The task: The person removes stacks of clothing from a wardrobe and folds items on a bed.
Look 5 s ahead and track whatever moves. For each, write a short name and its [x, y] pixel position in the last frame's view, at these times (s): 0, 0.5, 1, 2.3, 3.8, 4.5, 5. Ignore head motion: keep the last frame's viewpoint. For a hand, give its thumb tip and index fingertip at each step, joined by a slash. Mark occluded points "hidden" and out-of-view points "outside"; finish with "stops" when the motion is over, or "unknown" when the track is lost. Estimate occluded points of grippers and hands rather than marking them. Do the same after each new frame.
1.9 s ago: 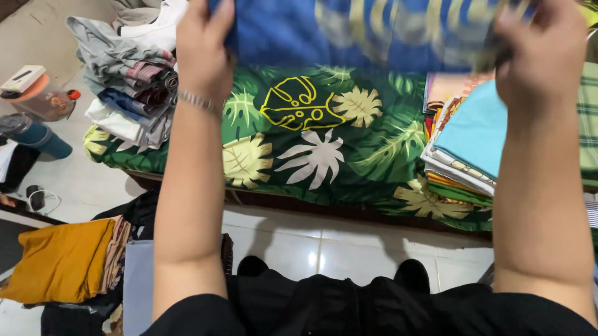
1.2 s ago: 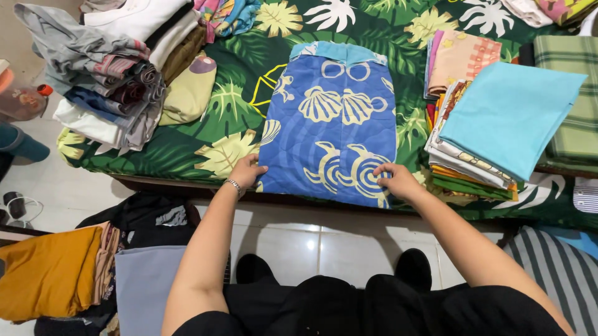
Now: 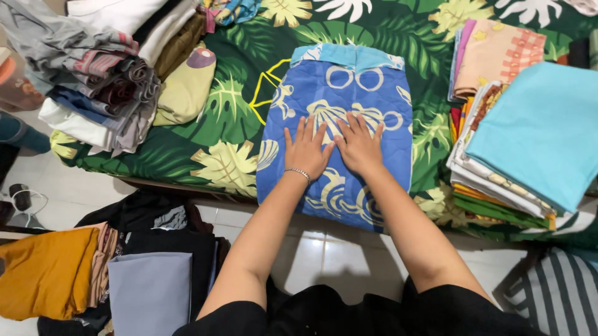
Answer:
blue shell-patterned cloth: [336, 133] [333, 135] [340, 137] [346, 93] [339, 140] [355, 154] [362, 158]
left hand: [332, 145]/[323, 122] [331, 145]/[321, 121] [285, 130]/[267, 114] [279, 116]/[266, 120] [333, 145]/[319, 121] [377, 162]/[380, 139] [367, 156]/[361, 125]
right hand: [336, 137]/[337, 120] [336, 144]/[340, 126] [381, 135]/[409, 117] [403, 139]/[413, 146] [386, 156]/[411, 138] [416, 157]/[447, 130] [410, 167]/[442, 150]

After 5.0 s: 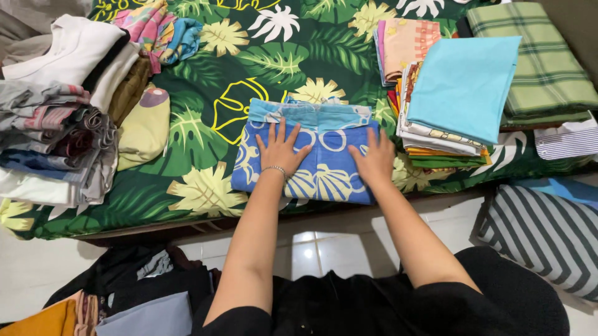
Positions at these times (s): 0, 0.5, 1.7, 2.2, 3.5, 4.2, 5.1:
blue shell-patterned cloth: [308, 152] [280, 147] [243, 157] [254, 174] [493, 67] [480, 75] [451, 100]
left hand: [311, 148]/[299, 124] [293, 171]/[298, 155] [234, 170]/[216, 165] [240, 190]/[236, 182] [400, 122]/[397, 113] [416, 122]/[409, 102] [427, 157]/[422, 133]
right hand: [350, 149]/[370, 128] [306, 136]/[318, 109] [234, 152]/[229, 137] [270, 188]/[274, 167] [492, 72]/[496, 56] [472, 94]/[501, 55] [419, 107]/[424, 86]

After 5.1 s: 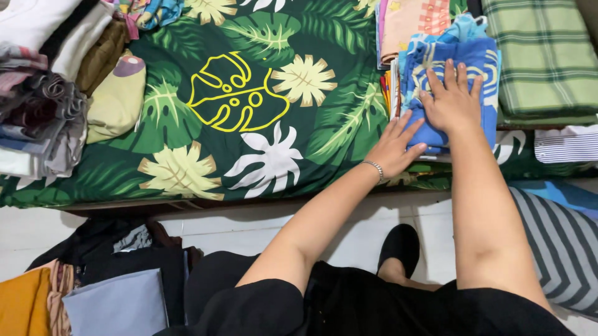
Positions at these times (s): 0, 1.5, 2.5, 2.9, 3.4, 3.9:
blue shell-patterned cloth: [451, 89] [386, 119] stops
left hand: [424, 148]/[422, 121] [245, 154]/[227, 133] [221, 163]/[222, 166] [225, 154]/[224, 157] [222, 159]/[224, 163] [226, 162]/[224, 160]
right hand: [422, 93]/[430, 69] [267, 127]/[266, 115] [293, 143]/[296, 140] [292, 136]/[294, 132] [289, 138]/[295, 134] [286, 136]/[291, 132]

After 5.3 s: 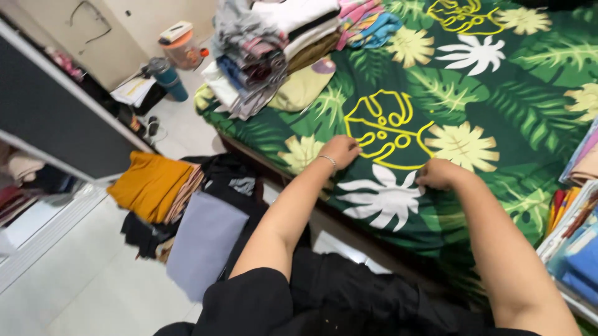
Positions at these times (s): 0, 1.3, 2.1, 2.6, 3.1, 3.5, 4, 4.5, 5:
yellow-green drawstring cloth: [305, 86] [393, 152] [446, 164] [433, 160] [416, 151] [411, 152] [407, 153] [407, 153] [411, 161]
left hand: [361, 150]/[356, 148] [404, 175]/[402, 175] [382, 145]/[369, 142] [391, 143]/[387, 124] [404, 155]/[406, 141] [383, 150]/[384, 131] [370, 147]/[357, 128] [369, 142]/[365, 137] [368, 169]/[357, 169]
right hand: [419, 181]/[423, 180] [419, 136]/[420, 134] [537, 144]/[560, 132] [481, 162]/[491, 150] [411, 162]/[420, 143] [453, 164]/[469, 149] [453, 172]/[457, 158] [453, 161]/[457, 155] [455, 191]/[459, 176]

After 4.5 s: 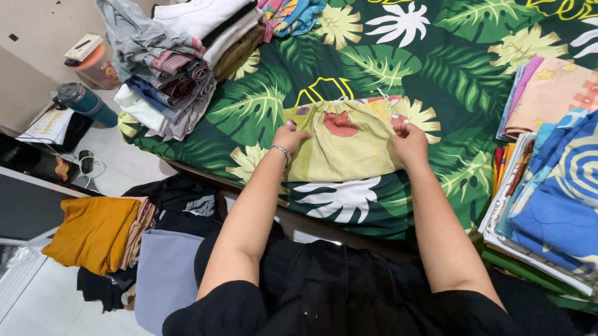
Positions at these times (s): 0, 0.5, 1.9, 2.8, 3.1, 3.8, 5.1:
yellow-green drawstring cloth: [344, 140] [348, 149] [345, 144] [345, 146] [348, 147] [316, 139] [314, 143]
left hand: [308, 135]/[304, 131] [312, 164]/[302, 166] [338, 134]/[326, 114] [350, 134]/[348, 120] [361, 143]/[360, 131] [297, 131]/[301, 130] [307, 136]/[298, 122]
right hand: [390, 136]/[393, 129] [397, 166]/[398, 150] [404, 67]/[406, 63] [383, 130]/[390, 118] [395, 154]/[403, 141] [307, 163]/[300, 150] [319, 160]/[323, 137]

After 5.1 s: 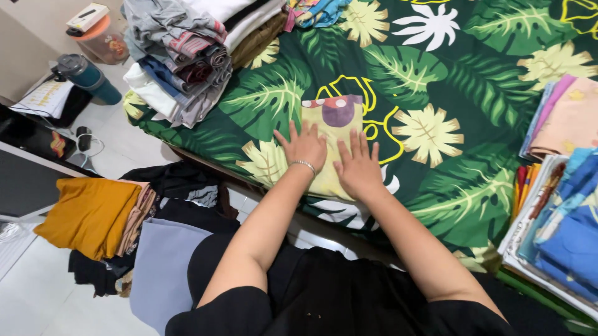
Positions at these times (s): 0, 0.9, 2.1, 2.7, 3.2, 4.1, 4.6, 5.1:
yellow-green drawstring cloth: [332, 145] [327, 143] outside outside [561, 219] hidden hidden hidden
left hand: [325, 137]/[317, 121] [317, 141]/[312, 139] outside/[597, 173] [541, 237]/[545, 202] [348, 102]/[343, 88] [179, 114]/[185, 117] [170, 86]/[178, 88] [184, 113]/[184, 107]
right hand: [335, 163]/[341, 139] [345, 158]/[345, 149] outside [589, 176]/outside [542, 128]/[565, 113] [269, 76]/[268, 77] [234, 28]/[234, 40] [226, 45]/[219, 55]

